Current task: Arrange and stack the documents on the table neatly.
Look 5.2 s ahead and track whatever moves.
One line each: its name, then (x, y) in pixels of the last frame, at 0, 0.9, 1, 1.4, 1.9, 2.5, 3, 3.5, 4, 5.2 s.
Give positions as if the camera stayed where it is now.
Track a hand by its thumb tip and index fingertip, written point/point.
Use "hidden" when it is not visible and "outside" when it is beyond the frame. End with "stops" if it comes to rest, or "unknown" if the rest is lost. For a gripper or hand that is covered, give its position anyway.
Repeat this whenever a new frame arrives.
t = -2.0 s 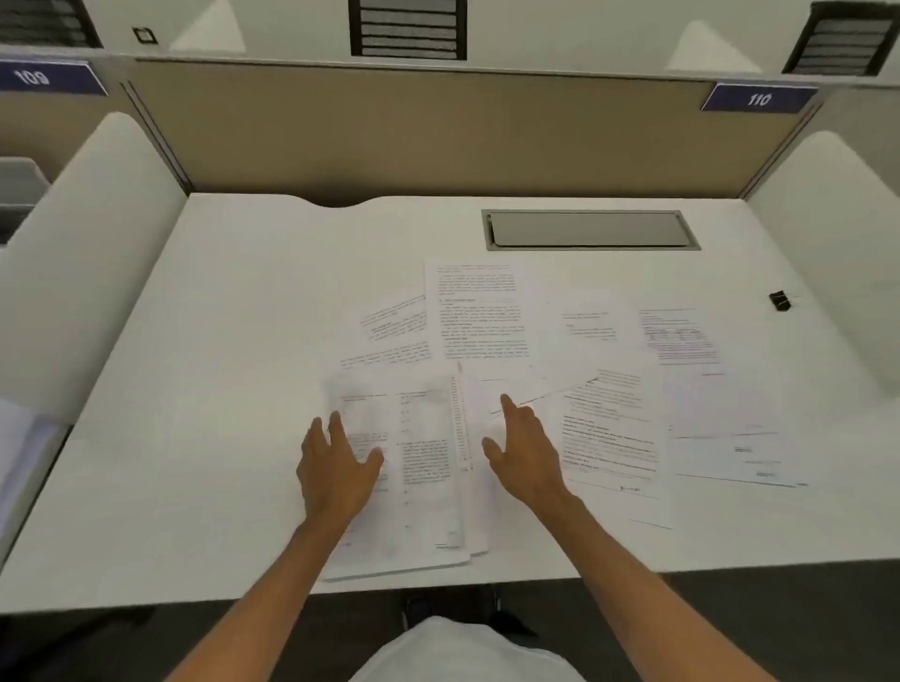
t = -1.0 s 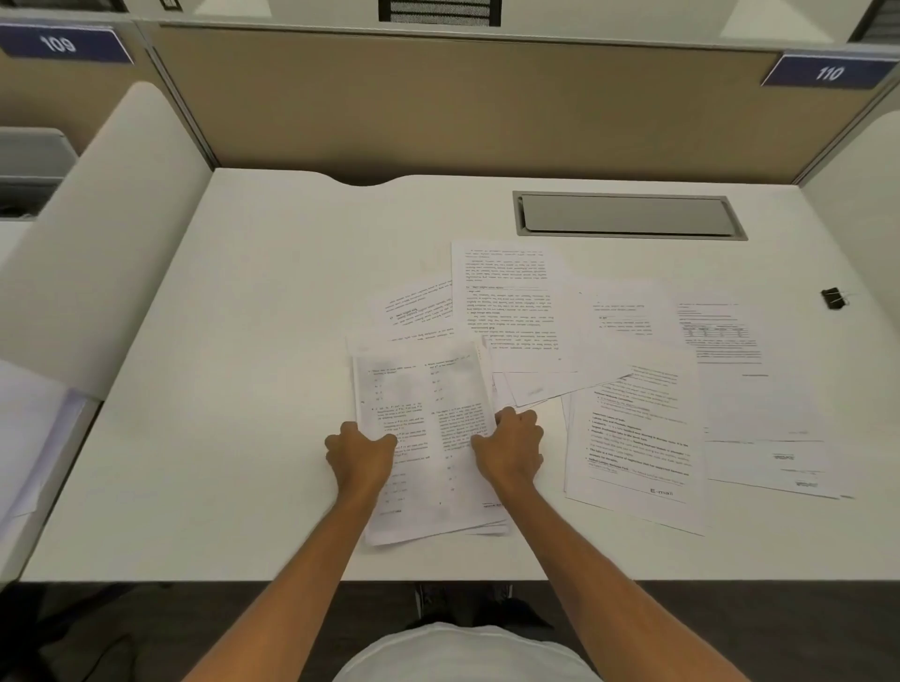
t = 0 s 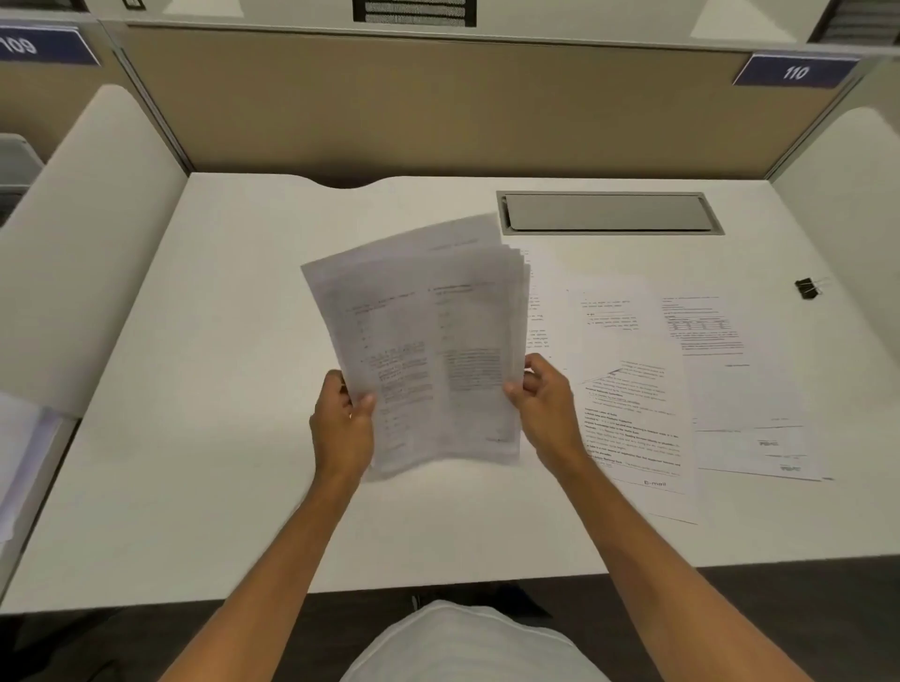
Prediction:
stack of printed papers: (426, 352) (466, 341) (480, 337) (520, 332) (523, 334) (515, 333) (463, 353) (459, 358) (454, 358) (460, 354)
sheet with dense paragraphs: (537, 309) (537, 309) (537, 309) (537, 309) (537, 309) (582, 165) (496, 201) (491, 201) stops
sheet with bold text lines: hidden hidden hidden hidden hidden hidden (535, 299) (534, 290) (514, 287) hidden
left hand: (370, 395)/(365, 383) (404, 365)/(401, 363) (420, 361)/(413, 353) (476, 339)/(468, 332) (482, 337)/(449, 320) (477, 332)/(468, 325) (425, 361)/(410, 359) (422, 365)/(400, 365) (422, 359)/(396, 359) (416, 349)/(397, 361)
right hand: (507, 386)/(504, 374) (541, 374)/(535, 365) (551, 372)/(547, 365) (570, 348)/(574, 344) (568, 336)/(590, 321) (557, 329)/(557, 318) (501, 343)/(501, 334) (499, 346)/(512, 324) (494, 340)/(503, 318) (498, 337)/(511, 330)

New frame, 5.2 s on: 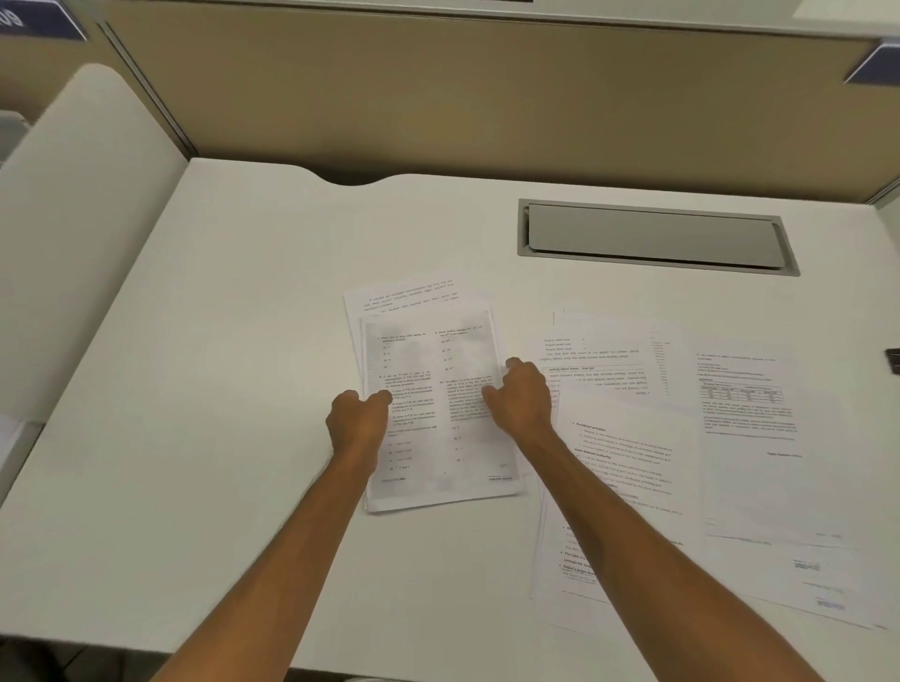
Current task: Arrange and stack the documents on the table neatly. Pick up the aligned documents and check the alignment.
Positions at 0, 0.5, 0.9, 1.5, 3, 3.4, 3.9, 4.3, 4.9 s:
stack of printed papers: (436, 405) (442, 405) (440, 409) (437, 409) (410, 326) (413, 332) (410, 368) (413, 370) (419, 358)
left hand: (384, 395)/(367, 403) (387, 389)/(378, 402) (384, 395)/(380, 404) (391, 400)/(381, 405) (320, 361)/(331, 359) (323, 372)/(326, 364) (314, 336)/(313, 324) (306, 310)/(316, 320) (336, 346)/(329, 324)
right hand: (484, 389)/(503, 380) (479, 392)/(502, 383) (490, 385)/(506, 382) (476, 383)/(497, 376) (503, 345)/(498, 340) (505, 354)/(500, 355) (507, 313)/(509, 313) (520, 281)/(517, 318) (507, 330)/(513, 303)

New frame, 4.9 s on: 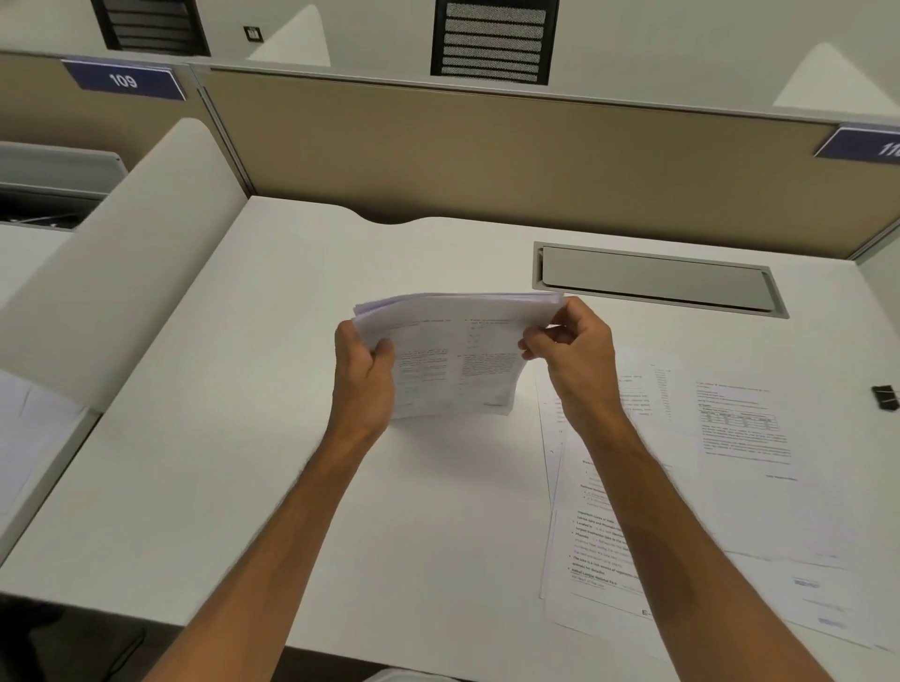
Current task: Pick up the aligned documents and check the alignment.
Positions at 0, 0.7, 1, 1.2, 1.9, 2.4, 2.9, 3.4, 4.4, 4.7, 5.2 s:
stack of printed papers: (453, 354) (452, 357) (439, 374) (434, 371) (459, 379) (587, 506) (634, 537) (645, 536) (627, 451) (627, 448) (594, 461)
left hand: (385, 341)/(380, 322) (350, 338)/(367, 323) (346, 358)/(361, 352) (354, 382)/(369, 370) (370, 386)/(381, 398) (522, 462)/(520, 466) (577, 504)/(572, 498) (570, 525)/(581, 514) (578, 439)/(566, 430) (589, 431)/(572, 417) (548, 439)/(539, 429)
right hand: (528, 335)/(533, 313) (535, 321)/(536, 307) (526, 371)/(518, 366) (518, 371)/(508, 364) (541, 397)/(536, 394) (667, 527)/(664, 525) (697, 541)/(707, 539) (717, 544)/(713, 531) (681, 458)/(692, 444) (671, 453)/(684, 442) (664, 462)/(674, 441)

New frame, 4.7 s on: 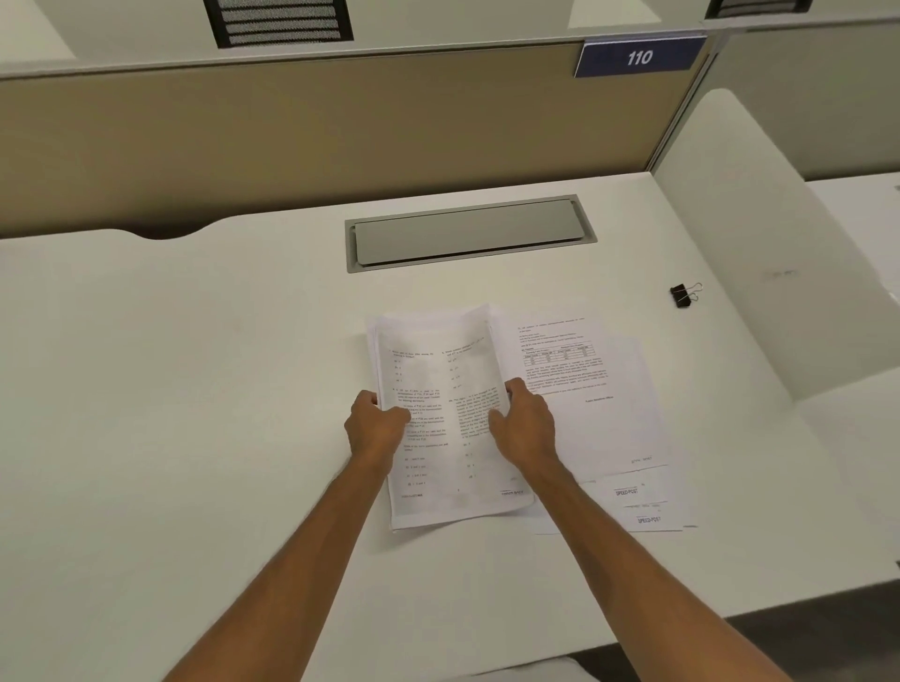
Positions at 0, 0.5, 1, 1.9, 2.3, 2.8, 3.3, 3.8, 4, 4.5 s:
stack of printed papers: (449, 418) (420, 441) (429, 446) (513, 421) (571, 421) (589, 424) (591, 428) (593, 384) (589, 330) (565, 335)
sheet with printed table: (584, 388) (572, 389) (560, 398) hidden hidden hidden hidden hidden hidden hidden
sheets with footer logo: (633, 501) (633, 501) (633, 501) (633, 501) (633, 501) (666, 484) (671, 481) hidden hidden hidden
left hand: (406, 413)/(388, 403) (369, 433)/(362, 425) (371, 435)/(368, 423) (454, 420)/(448, 395) (520, 415)/(518, 401) (537, 408)/(533, 400) (526, 406)/(526, 394) (523, 379)/(521, 376) (513, 344)/(521, 333) (492, 344)/(486, 330)
right hand: (489, 410)/(503, 394) (483, 421)/(494, 396) (480, 426)/(496, 399) (567, 407)/(574, 399) (619, 410)/(630, 411) (636, 403)/(660, 391) (641, 409)/(649, 405) (662, 378)/(654, 345) (661, 343)/(655, 314) (642, 335)/(634, 316)

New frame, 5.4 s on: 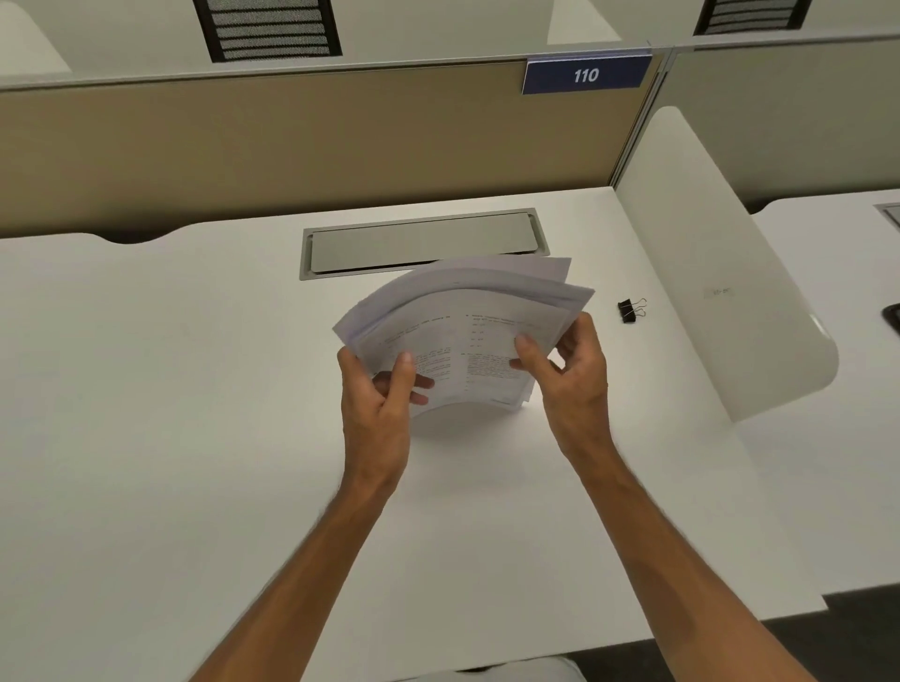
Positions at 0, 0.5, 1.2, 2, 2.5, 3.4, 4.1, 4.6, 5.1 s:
stack of printed papers: (461, 342) (459, 344) (454, 337) (440, 347) (439, 350) (413, 314) (431, 402) (419, 407) (430, 406)
left hand: (403, 350)/(380, 325) (371, 304)/(375, 305) (391, 307)/(362, 290) (376, 357)/(362, 353) (357, 378)/(365, 374) (376, 390)/(384, 379) (341, 410)/(312, 369) (314, 427)/(302, 410) (350, 424)/(334, 392)
right hand: (521, 341)/(542, 317) (547, 260)/(549, 293) (519, 307)/(533, 289) (513, 355)/(518, 342) (510, 366)/(505, 343) (514, 395)/(521, 359) (524, 382)/(514, 361) (511, 393)/(499, 372) (509, 410)/(507, 375)

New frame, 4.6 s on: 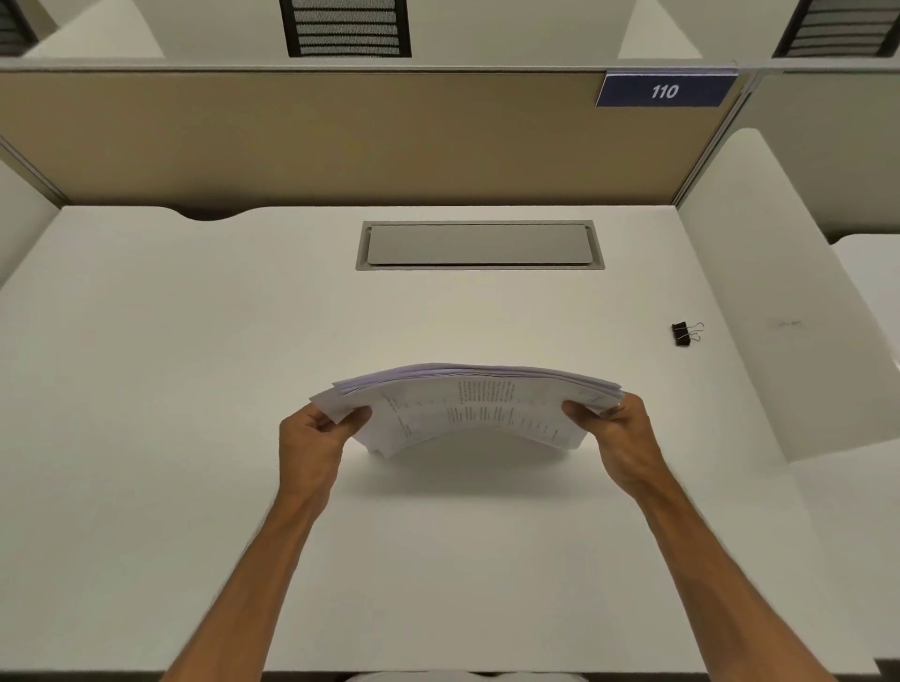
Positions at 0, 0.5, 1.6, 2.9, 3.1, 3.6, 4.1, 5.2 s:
stack of printed papers: (471, 405) (480, 405) (482, 395) (480, 395) (479, 397) (470, 420) (443, 432) (470, 383)
left hand: (367, 412)/(358, 394) (401, 413)/(389, 381) (414, 400)/(401, 379) (379, 426)/(377, 391) (377, 431)/(375, 392) (372, 431)/(371, 411) (352, 432)/(352, 412) (365, 365)/(373, 345)
right hand: (564, 402)/(556, 379) (558, 419)/(560, 384) (548, 413)/(558, 376) (558, 422)/(553, 399) (558, 425)/(552, 403) (563, 448)/(551, 421) (578, 403)/(606, 353) (548, 374)/(540, 361)

